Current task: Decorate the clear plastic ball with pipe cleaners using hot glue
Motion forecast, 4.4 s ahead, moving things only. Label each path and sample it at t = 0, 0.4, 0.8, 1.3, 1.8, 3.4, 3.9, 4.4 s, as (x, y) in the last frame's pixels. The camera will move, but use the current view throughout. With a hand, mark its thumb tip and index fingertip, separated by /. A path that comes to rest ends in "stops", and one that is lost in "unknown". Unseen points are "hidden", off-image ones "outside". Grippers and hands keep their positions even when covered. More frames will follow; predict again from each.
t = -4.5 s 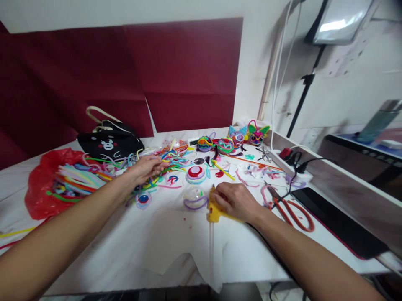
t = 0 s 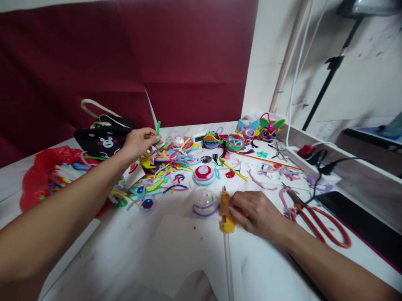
left hand: (162, 139)/(160, 140) (164, 147)/(159, 148) (158, 162)/(161, 159) (156, 141)/(156, 144) (162, 163)/(163, 163) (125, 160)/(129, 160) unknown

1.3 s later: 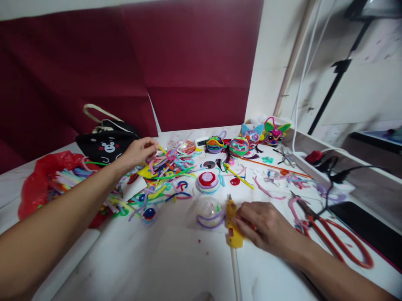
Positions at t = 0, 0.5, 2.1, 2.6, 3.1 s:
tangle of colorful pipe cleaner scraps: (167, 166) (171, 170) (159, 171) stops
left hand: (159, 146)/(159, 149) (165, 170)/(166, 169) (127, 166)/(131, 165) unknown

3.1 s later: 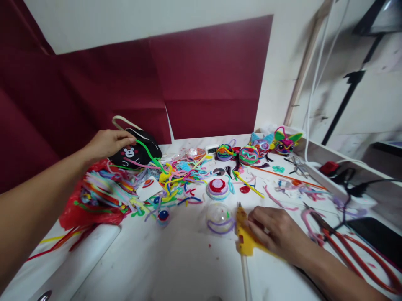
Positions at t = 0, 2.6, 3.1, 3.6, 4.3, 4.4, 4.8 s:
dark blue pipe cleaner: hidden hidden hidden hidden (154, 126) (148, 127) (171, 141)

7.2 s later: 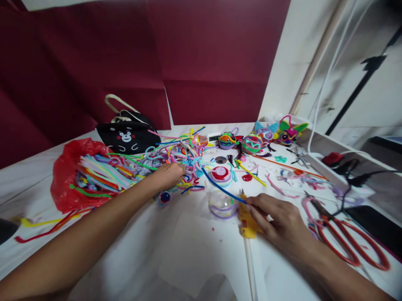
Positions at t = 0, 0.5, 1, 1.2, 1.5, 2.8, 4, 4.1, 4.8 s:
dark blue pipe cleaner: (220, 189) (219, 189) (219, 190) (219, 190) (219, 191) (221, 190) (223, 205) (223, 205) (229, 180)
left hand: (183, 175)/(184, 179) (181, 167)/(181, 170) (172, 186)/(170, 186) (172, 178)/(170, 180) (169, 159)/(165, 165) unknown
right hand: (252, 209)/(245, 207) (252, 209)/(243, 208) (251, 209)/(243, 208) (250, 209)/(243, 208) (251, 210)/(243, 208) (250, 206)/(243, 207) (245, 210)/(241, 211) (244, 211)/(240, 210) (253, 199)/(251, 195)

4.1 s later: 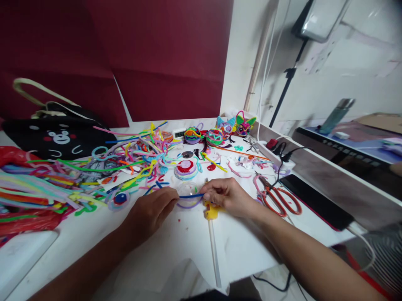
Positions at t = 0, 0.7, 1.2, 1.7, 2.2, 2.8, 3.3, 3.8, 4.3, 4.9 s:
dark blue pipe cleaner: (185, 196) (187, 171) (190, 209) (191, 218) (189, 215) (183, 217) (184, 222) (183, 222) (183, 227) (178, 235)
left hand: (174, 203)/(179, 199) (158, 184)/(161, 182) (180, 215)/(190, 207) (185, 222)/(188, 224) (189, 220)/(185, 234) (188, 219)/(182, 237) (190, 217)/(188, 233) (190, 218)/(190, 232) (191, 222)/(189, 239) (191, 225)/(186, 243)
right hand: (204, 197)/(201, 198) (209, 184)/(209, 181) (201, 215)/(197, 211) (206, 227)/(203, 223) (202, 207)/(199, 203) (201, 212)/(202, 211) (200, 218)/(203, 214) (198, 221)/(203, 216) (199, 222)/(204, 217) (198, 226)/(205, 220)

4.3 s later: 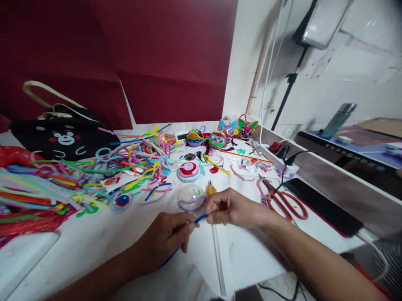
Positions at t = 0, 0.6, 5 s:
dark blue pipe cleaner: (187, 230) (182, 238) (165, 235)
bundle of long multicolored pipe cleaners: (30, 189) (30, 189) (48, 164)
left hand: (195, 225)/(193, 243) (195, 228)/(189, 247) (22, 155)/(36, 154)

